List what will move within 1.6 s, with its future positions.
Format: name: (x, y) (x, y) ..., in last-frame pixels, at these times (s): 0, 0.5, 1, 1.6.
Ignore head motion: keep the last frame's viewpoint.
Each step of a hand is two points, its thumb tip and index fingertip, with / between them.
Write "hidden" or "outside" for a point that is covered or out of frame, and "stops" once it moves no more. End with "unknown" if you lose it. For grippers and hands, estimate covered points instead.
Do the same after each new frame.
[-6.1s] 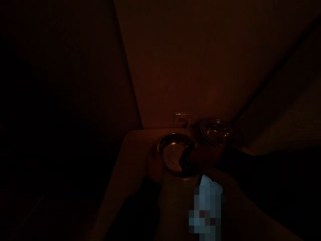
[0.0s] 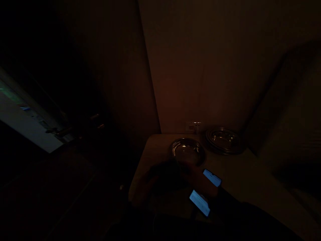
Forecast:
shiny metal dish: (187, 152) (187, 152) (188, 152) (195, 141)
dark cloth: (166, 175) (155, 180) (147, 179) (147, 179)
left hand: (158, 175)/(157, 169) (143, 176)/(139, 169) (173, 158)/(174, 160) (178, 149)/(173, 144)
right hand: (177, 173)/(174, 162) (187, 170)/(183, 161) (207, 151)/(204, 157) (216, 148)/(213, 152)

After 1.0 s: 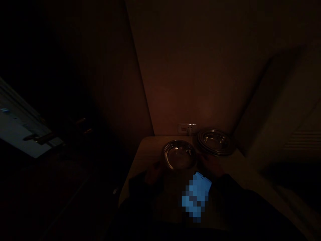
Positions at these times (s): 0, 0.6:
shiny metal dish: (179, 156) (186, 145)
left hand: (165, 162)/(166, 164) (170, 153)/(165, 148)
right hand: (198, 154)/(195, 160) (205, 152)/(204, 155)

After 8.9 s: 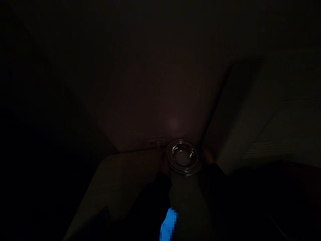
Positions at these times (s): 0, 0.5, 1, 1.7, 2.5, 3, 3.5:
dark cloth: (95, 226) hidden hidden hidden (99, 237) (107, 213) (123, 203)

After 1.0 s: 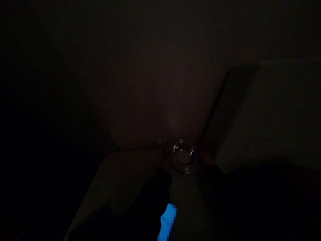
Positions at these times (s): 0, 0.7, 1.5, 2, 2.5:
dark cloth: hidden hidden (102, 229) (113, 203) (126, 196)
left hand: (170, 150)/(168, 149) (135, 178)/(135, 175) (82, 225)/(86, 219) (105, 205)/(107, 196) (101, 198)/(104, 184)
right hand: (196, 146)/(193, 145) (177, 160)/(175, 154) (116, 214)/(120, 194) (120, 183)/(117, 181) (144, 165)/(142, 166)

